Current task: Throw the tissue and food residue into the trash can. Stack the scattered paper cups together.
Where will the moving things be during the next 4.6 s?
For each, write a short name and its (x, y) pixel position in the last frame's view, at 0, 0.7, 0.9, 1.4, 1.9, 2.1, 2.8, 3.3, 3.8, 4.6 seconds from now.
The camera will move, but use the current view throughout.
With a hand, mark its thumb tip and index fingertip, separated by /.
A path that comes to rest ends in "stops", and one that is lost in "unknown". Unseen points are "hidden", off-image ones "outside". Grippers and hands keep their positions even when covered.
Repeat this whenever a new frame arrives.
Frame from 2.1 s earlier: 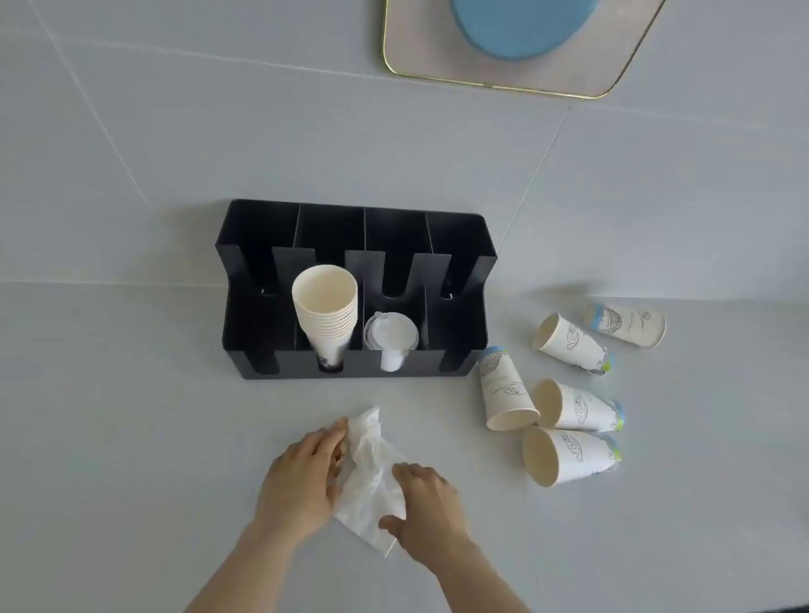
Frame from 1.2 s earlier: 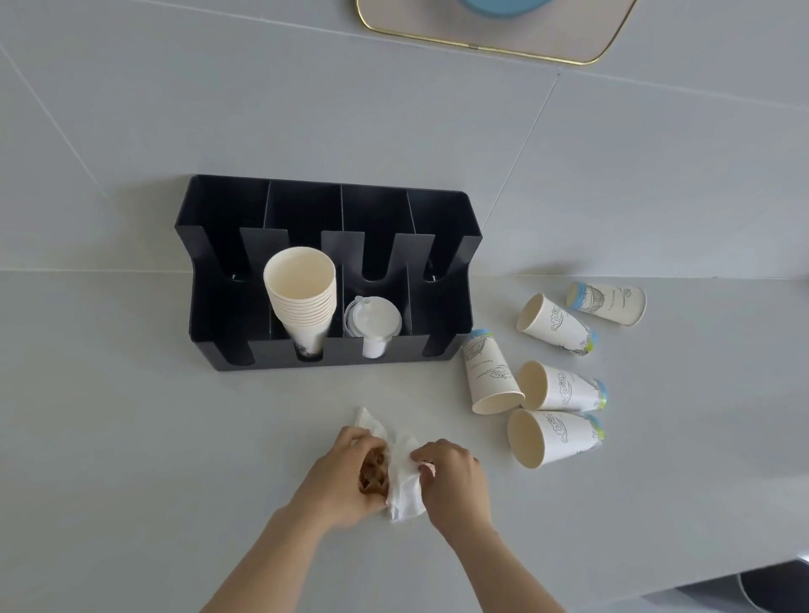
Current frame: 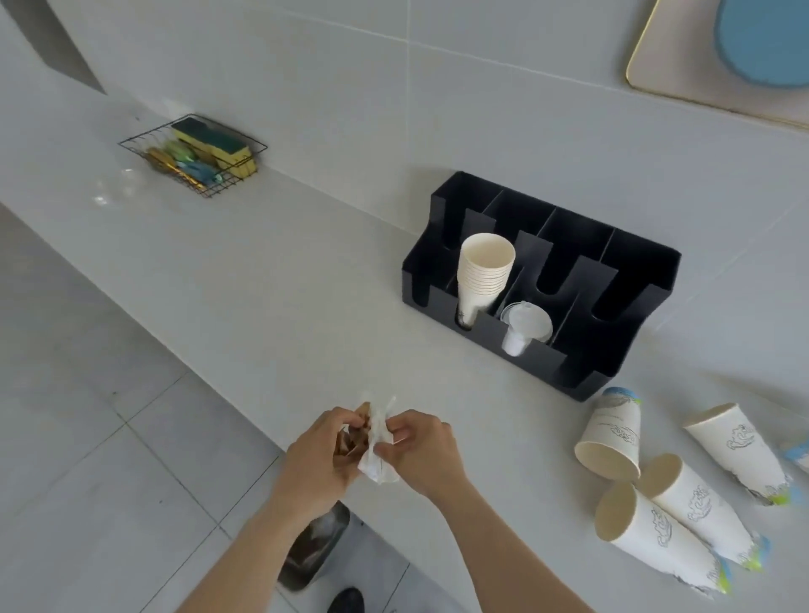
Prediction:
crumpled white tissue: (377, 442) (134, 548) (139, 545) (193, 553) (167, 579) (167, 579) hidden hidden hidden hidden
brown food scraps: (353, 440) (141, 553) (153, 561) (196, 559) (200, 583) hidden hidden hidden hidden hidden
printed paper cup: (657, 536) (657, 536) (657, 536) (657, 536) (657, 536) (657, 536) (657, 536) (657, 536) (657, 536) (557, 488)
printed paper cup: (699, 508) (699, 508) (699, 508) (699, 508) (699, 508) (699, 508) (699, 508) (699, 508) (699, 508) (596, 469)
left hand: (375, 458)/(364, 429) (165, 566)/(157, 536) (171, 568)/(163, 541) (212, 599)/(201, 567) (179, 588)/(164, 555) (148, 583)/(129, 548) (162, 429)/(149, 385) (463, 428)/(465, 363) (606, 545)/(608, 463) (602, 507)/(634, 439)
right hand: (379, 448)/(384, 429) (181, 545)/(180, 545) (177, 551)/(181, 544) (236, 569)/(251, 544) (205, 586)/(220, 543) (175, 583)/(193, 540) (235, 438)/(256, 395) (526, 463)/(548, 434) (646, 483)/(672, 445) (627, 485)/(649, 443)

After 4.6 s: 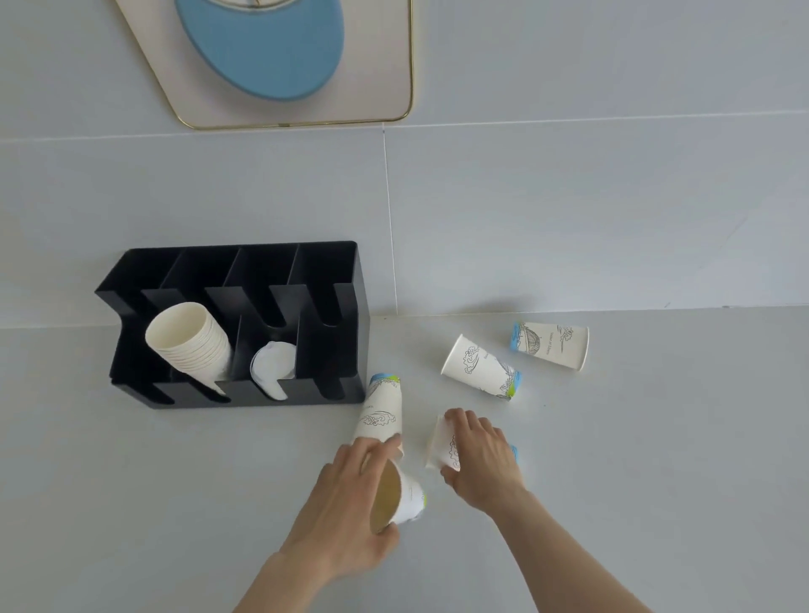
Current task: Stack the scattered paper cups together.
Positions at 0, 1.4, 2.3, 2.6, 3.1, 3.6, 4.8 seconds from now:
printed paper cup: (398, 495) (394, 509) (380, 508) (370, 505) (377, 507) (363, 514) (384, 470)
printed paper cup: (449, 444) (395, 495) (384, 497) (375, 495) hidden hidden hidden
printed paper cup: (380, 409) (380, 409) (412, 424) (405, 402) (395, 480) (380, 495) (398, 466)
printed paper cup: (480, 368) (480, 368) (480, 368) (480, 368) (480, 368) (480, 368) (394, 375)
left hand: (394, 519)/(403, 437) (402, 553)/(375, 464) (397, 549)/(358, 461) (385, 540)/(345, 460) (398, 547)/(336, 444) (386, 552)/(332, 469) (402, 494)/(355, 423)
right hand: (441, 466)/(447, 416) (382, 544)/(394, 468) (413, 410)/(403, 401) (406, 371)/(396, 365) (388, 462)/(375, 454) (402, 446)/(395, 434) (385, 416)/(413, 344)

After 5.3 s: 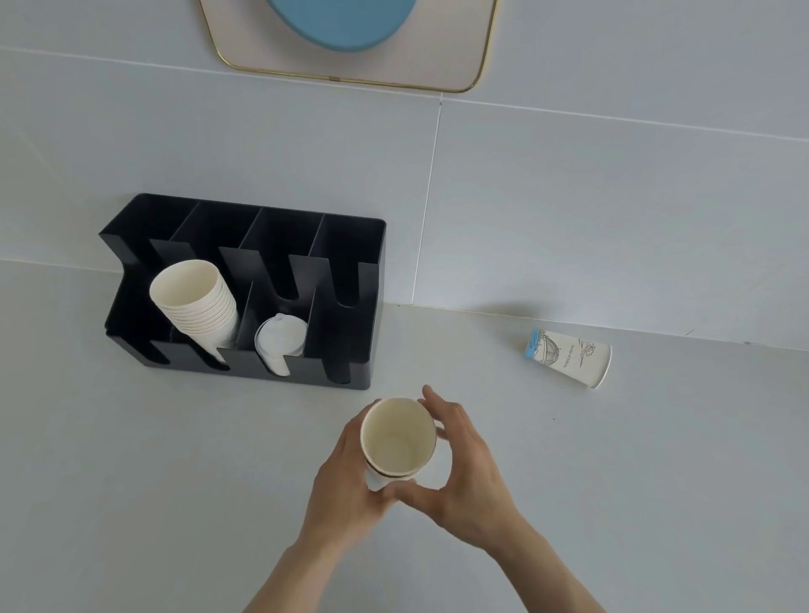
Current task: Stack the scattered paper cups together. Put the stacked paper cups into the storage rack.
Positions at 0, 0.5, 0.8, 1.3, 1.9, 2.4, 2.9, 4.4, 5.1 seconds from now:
printed paper cup: (387, 475) (391, 466) (371, 464) (408, 427) (428, 422) (422, 455) (429, 468) (408, 441) (176, 262)
printed paper cup: (398, 439) (393, 447) (372, 452) (410, 417) (431, 410) hidden hidden hidden hidden
printed paper cup: (570, 358) (570, 358) (570, 358) (571, 344) (514, 327) (448, 400) (430, 439) (408, 396) (184, 195)
left hand: (413, 483)/(383, 407) (413, 486)/(374, 406) (398, 499)/(355, 416) (433, 465)/(397, 386) (455, 451)/(415, 376) (457, 470)/(411, 386) (397, 441)/(388, 419) (373, 391)/(380, 401) (137, 182)/(153, 201)
right hand: (384, 485)/(422, 390) (388, 475)/(411, 404) (447, 408)/(460, 382) (587, 360)/(607, 361) (551, 353)/(541, 354) (462, 425)/(446, 408) (461, 431)/(468, 397) (449, 388)/(439, 394) (239, 177)/(249, 198)

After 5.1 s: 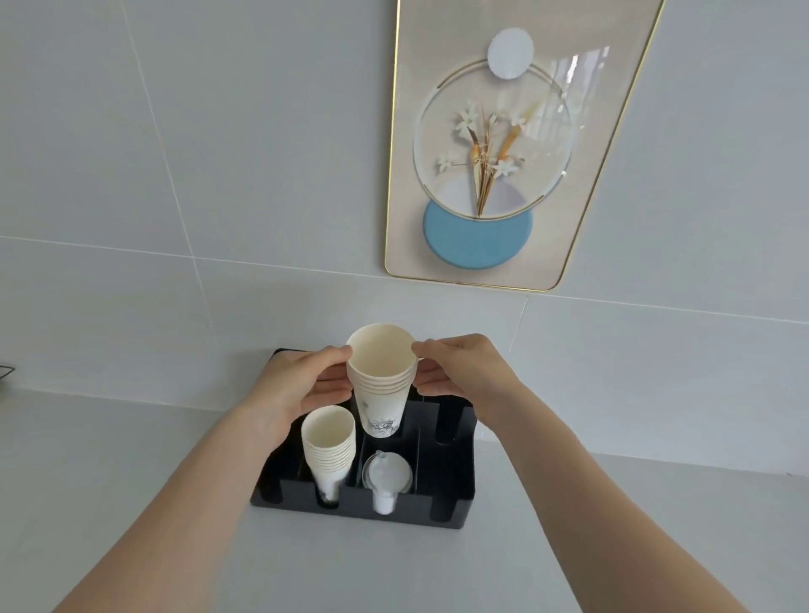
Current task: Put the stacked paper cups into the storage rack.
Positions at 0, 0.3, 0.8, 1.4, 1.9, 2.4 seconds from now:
printed paper cup: (382, 407) (318, 384) (289, 406) (296, 424) (298, 430) (298, 433)
printed paper cup: (382, 360) (321, 338) (295, 372) (301, 395) (304, 401) (303, 404)
left hand: (352, 353)/(354, 363) (292, 329)/(296, 340) (271, 365)/(274, 373) (278, 391)/(281, 394) (281, 397)/(284, 399) (281, 399)/(284, 401)
right hand: (416, 348)/(414, 359) (356, 329)/(356, 341) (326, 368)/(326, 375) (332, 396)/(329, 399) (333, 402)/(331, 406) (332, 405)/(330, 409)

